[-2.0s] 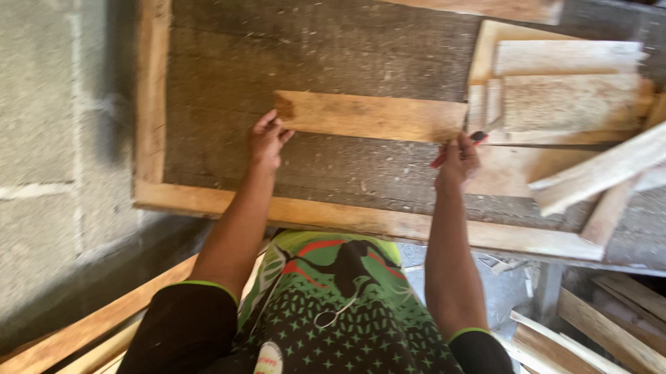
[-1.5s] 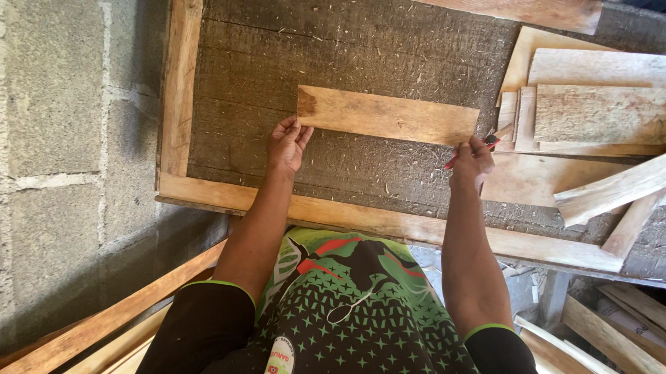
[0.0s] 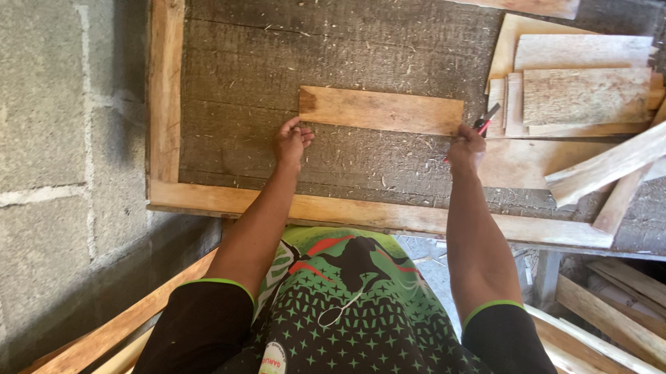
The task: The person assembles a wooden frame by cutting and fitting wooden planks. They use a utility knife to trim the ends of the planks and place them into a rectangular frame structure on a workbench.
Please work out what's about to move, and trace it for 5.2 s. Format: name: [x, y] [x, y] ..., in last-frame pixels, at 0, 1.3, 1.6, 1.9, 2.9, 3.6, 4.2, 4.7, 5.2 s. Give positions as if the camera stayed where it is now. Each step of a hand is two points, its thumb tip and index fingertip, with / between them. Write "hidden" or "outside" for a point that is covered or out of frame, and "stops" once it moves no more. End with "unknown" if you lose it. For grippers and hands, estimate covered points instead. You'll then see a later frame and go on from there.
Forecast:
narrow wooden plank with dark knot: [381, 111] [286, 12] [288, 15] [283, 11] [285, 11] [284, 11] [280, 8] outside outside
red utility knife: [479, 128] [392, 30] [387, 33] [385, 30] [388, 31] [388, 32] [385, 28] [418, 96] [533, 174]
left hand: [298, 129]/[300, 119] [199, 19]/[195, 11] [208, 33]/[204, 21] [207, 34]/[199, 16] [207, 31]/[197, 11] [207, 31]/[198, 14] [207, 31]/[181, 1] [206, 46]/[179, 21] [334, 139]/[324, 121]
right hand: [461, 134]/[458, 126] [368, 44]/[377, 35] [367, 49]/[372, 35] [364, 49]/[369, 30] [366, 56]/[373, 35] [367, 54]/[373, 34] [365, 50]/[369, 23] [399, 112]/[403, 95] [498, 173]/[517, 166]

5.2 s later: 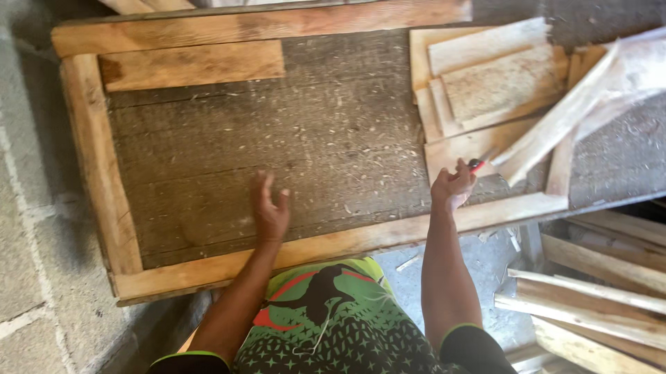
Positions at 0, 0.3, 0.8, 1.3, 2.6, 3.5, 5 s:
red utility knife: [475, 166] [497, 175] [490, 175] [504, 171] [419, 152] [381, 153] [397, 175]
wide pale wooden plank: [487, 149] [487, 149] [499, 143] [521, 138] [298, 142] [291, 148] [298, 145]
left hand: [285, 186]/[271, 172] [393, 182]/[389, 174] [438, 156]/[434, 159] [454, 151]/[449, 150] [220, 163]/[217, 160] [362, 177]/[365, 154] [288, 171]/[290, 151]
right hand: [445, 172]/[460, 162] [471, 176]/[485, 169] [473, 171]/[480, 165] [488, 172]/[494, 160] [415, 165]/[409, 161] [388, 164]/[380, 149] [399, 188]/[400, 168]

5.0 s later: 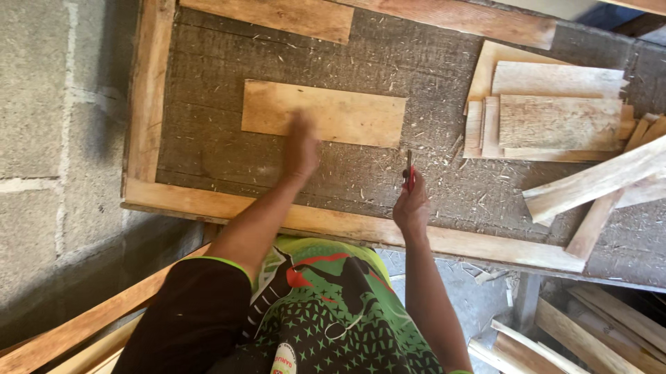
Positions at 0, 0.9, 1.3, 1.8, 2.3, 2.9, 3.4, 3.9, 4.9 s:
red utility knife: [409, 176] [421, 141] [367, 118] [357, 106] [355, 103] [350, 109] [347, 119] [344, 136] [353, 106]
wide pale wooden plank: [324, 113] [344, 107] [354, 107] stops
left hand: [306, 136]/[314, 116] [267, 122]/[257, 105] [311, 124]/[320, 112] [318, 127]/[339, 110] [321, 128]/[337, 109] [318, 130]/[335, 108] [318, 127]/[335, 107] [317, 125]/[334, 107] [335, 124]/[334, 105]
right hand: [407, 189]/[415, 169] [413, 153]/[422, 136] [371, 137]/[369, 112] [360, 130]/[364, 101] [356, 129]/[358, 102] [353, 133]/[355, 107] [349, 136]/[351, 116] [344, 160]/[347, 135] [355, 132]/[359, 103]

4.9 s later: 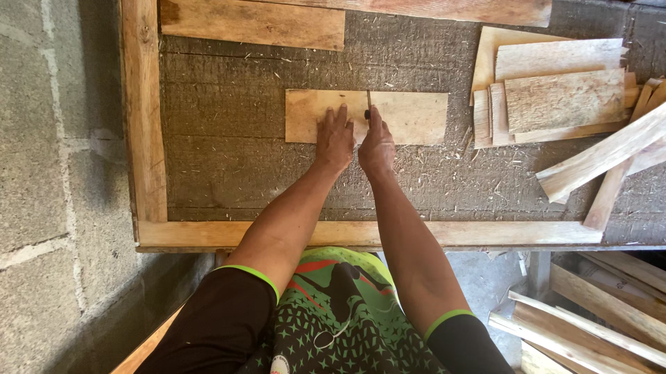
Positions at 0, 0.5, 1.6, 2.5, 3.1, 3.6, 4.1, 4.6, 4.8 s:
red utility knife: [368, 112] [368, 112] [368, 114] [369, 139] [375, 150] [368, 115] [367, 114] [367, 110] [367, 128]
left hand: [352, 133]/[348, 113] [350, 138]/[349, 122] [353, 140]/[350, 122] [349, 145]/[348, 125] [348, 137]/[349, 125] [354, 141]/[347, 124] [352, 141]/[348, 126] [341, 147]/[344, 128] [343, 148]/[344, 137]
right hand: [374, 139]/[375, 109] [371, 138]/[374, 106] [373, 139]/[374, 107] [375, 153]/[371, 139] [379, 164]/[375, 151] [372, 131]/[374, 109] [373, 134]/[374, 110] [372, 127]/[370, 113] [373, 142]/[368, 127]

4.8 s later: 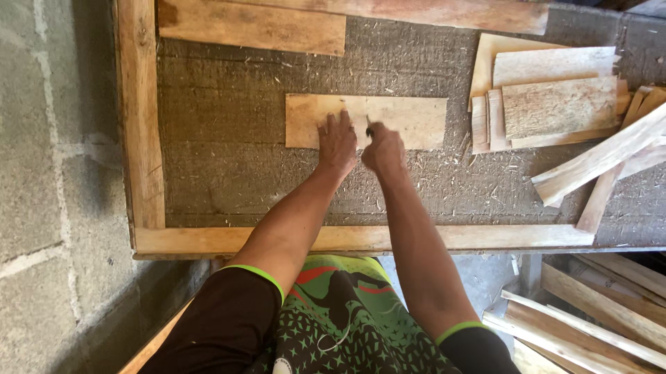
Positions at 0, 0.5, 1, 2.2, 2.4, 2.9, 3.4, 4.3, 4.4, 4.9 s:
red utility knife: [369, 130] [371, 174] [437, 132] [469, 139] [453, 132] [371, 115] [354, 108] [475, 140] [447, 133] [356, 112]
wide pale wooden plank: [365, 121] [366, 123] [365, 122] [412, 117] [384, 111] [278, 114] [252, 119] [315, 113] [314, 116] [313, 118]
short pale wooden piece: hidden hidden hidden [341, 123] [341, 123] [341, 123] [310, 118] [439, 117] stops
left hand: [345, 149]/[345, 138] [353, 140]/[350, 126] [347, 147]/[360, 118] [351, 128]/[352, 119] [334, 131]/[335, 119] [244, 143]/[241, 133] [215, 149]/[212, 136] [272, 131]/[272, 119] [272, 132]/[269, 123] [330, 145]/[346, 120]
right hand: [375, 143]/[370, 128] [377, 185]/[372, 170] [431, 147]/[438, 139] [448, 144]/[456, 140] [428, 133]/[434, 131] [357, 130]/[373, 121] [333, 137]/[365, 112] [467, 147]/[477, 140] [439, 145]/[445, 130] [361, 133]/[362, 101]

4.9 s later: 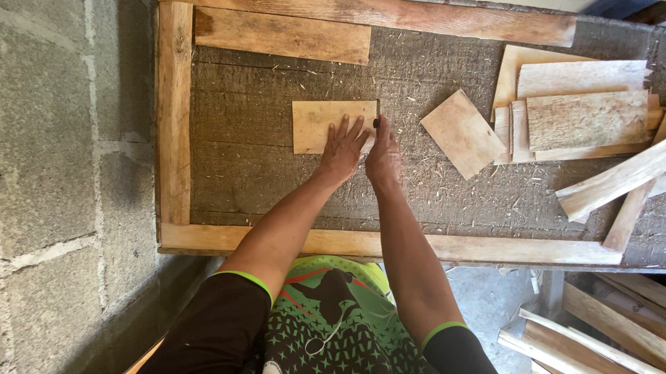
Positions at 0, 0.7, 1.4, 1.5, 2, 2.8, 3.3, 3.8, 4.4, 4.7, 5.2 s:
red utility knife: [378, 123] [376, 122] [374, 127] [374, 129] [377, 144] [376, 123] [376, 124] [376, 119] [383, 119] [373, 126] [416, 152]
left hand: [349, 154]/[367, 130] [340, 150]/[367, 130] [341, 152]/[364, 129] [344, 152]/[365, 128] [343, 151]/[366, 128] [346, 151]/[366, 129] [345, 154]/[366, 129] [343, 154]/[368, 127] [344, 149]/[365, 126] [347, 153]/[364, 127] [312, 144]/[316, 128]
right hand: [381, 143]/[384, 113] [380, 146]/[383, 115] [381, 145]/[376, 120] [382, 145]/[377, 122] [384, 152]/[378, 141] [382, 139]/[383, 119] [383, 143]/[382, 120] [383, 128]/[379, 113] [389, 132]/[384, 120] [380, 135]/[375, 121] [408, 172]/[413, 145]

